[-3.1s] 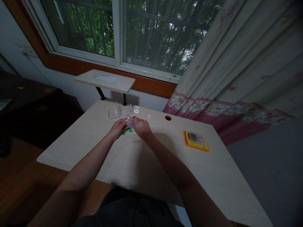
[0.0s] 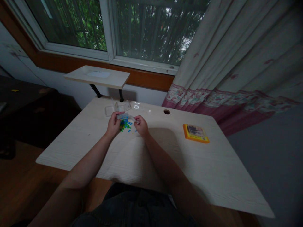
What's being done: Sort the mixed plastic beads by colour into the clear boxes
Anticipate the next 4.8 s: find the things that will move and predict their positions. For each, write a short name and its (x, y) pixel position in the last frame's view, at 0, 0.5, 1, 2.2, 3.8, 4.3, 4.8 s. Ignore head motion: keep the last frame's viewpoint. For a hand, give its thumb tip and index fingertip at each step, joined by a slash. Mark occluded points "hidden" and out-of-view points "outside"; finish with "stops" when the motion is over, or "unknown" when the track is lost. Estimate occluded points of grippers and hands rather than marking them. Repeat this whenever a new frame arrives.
clear plastic box (blue beads): (126, 117) (127, 118) (125, 116) (93, 113) (100, 113) stops
clear plastic box (brown beads): (196, 131) (196, 131) (196, 131) (196, 131) (195, 130) (135, 124) (127, 119)
bunch of dark brown beads: (193, 130) (193, 130) (193, 130) (193, 130) (192, 130) (134, 124) (127, 119)
left hand: (120, 121)/(121, 114) (121, 121)/(121, 116) (119, 118)/(117, 114) (86, 113)/(81, 111) (123, 120)/(122, 113) (133, 129)/(133, 117) (129, 124)/(127, 117)
right hand: (135, 123)/(134, 120) (136, 123)/(134, 119) (136, 121)/(135, 117) (144, 115)/(138, 115) (193, 127)/(193, 123) (137, 131)/(137, 119) (132, 123)/(129, 118)

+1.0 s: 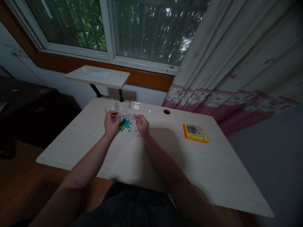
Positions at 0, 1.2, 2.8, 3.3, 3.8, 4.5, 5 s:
clear plastic box (blue beads): (125, 115) (93, 113) (100, 112) stops
clear plastic box (brown beads): (196, 131) (196, 131) (195, 130) (135, 124) (127, 119) (128, 120) (131, 120)
bunch of dark brown beads: (193, 130) (193, 130) (192, 130) (134, 124) (126, 119) (127, 119) (130, 119)
left hand: (119, 118)/(117, 114) (86, 113)/(81, 111) (123, 120)/(122, 112) (132, 129)/(133, 117) (129, 123)/(127, 117) (129, 123)/(129, 118) (130, 124)/(130, 115)
right hand: (136, 121)/(135, 117) (144, 115)/(138, 115) (192, 127)/(193, 123) (137, 131)/(137, 119) (132, 123)/(128, 118) (133, 123)/(129, 120) (139, 117)/(135, 115)

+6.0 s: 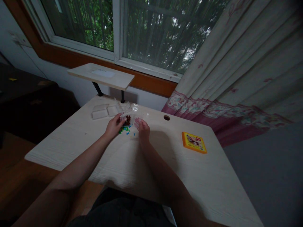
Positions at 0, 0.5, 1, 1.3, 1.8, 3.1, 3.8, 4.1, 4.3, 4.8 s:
clear plastic box (brown beads): (129, 120) (129, 121) (130, 121) (129, 121) (128, 122) hidden (81, 115) (93, 108) (99, 110) (108, 110)
bunch of dark brown beads: (127, 120) (127, 120) (128, 123) (127, 123) (128, 127) stops
left hand: (126, 120)/(123, 114) (126, 121)/(124, 115) (123, 123)/(122, 117) (122, 124)/(123, 117) (120, 124)/(124, 118) unknown

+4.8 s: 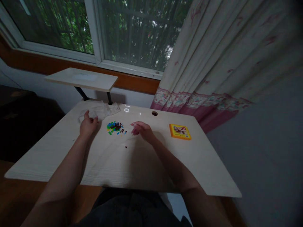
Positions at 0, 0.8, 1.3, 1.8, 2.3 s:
orange plastic case: (180, 132) (179, 130) (123, 127) (125, 131) (124, 124)
left hand: (98, 117)/(88, 111) (113, 125)/(115, 118) (122, 136)/(121, 116) unknown
right hand: (135, 124)/(131, 125) (177, 138)/(177, 124) (123, 138)/(128, 121) (126, 127)/(125, 125) (137, 111)/(132, 116)

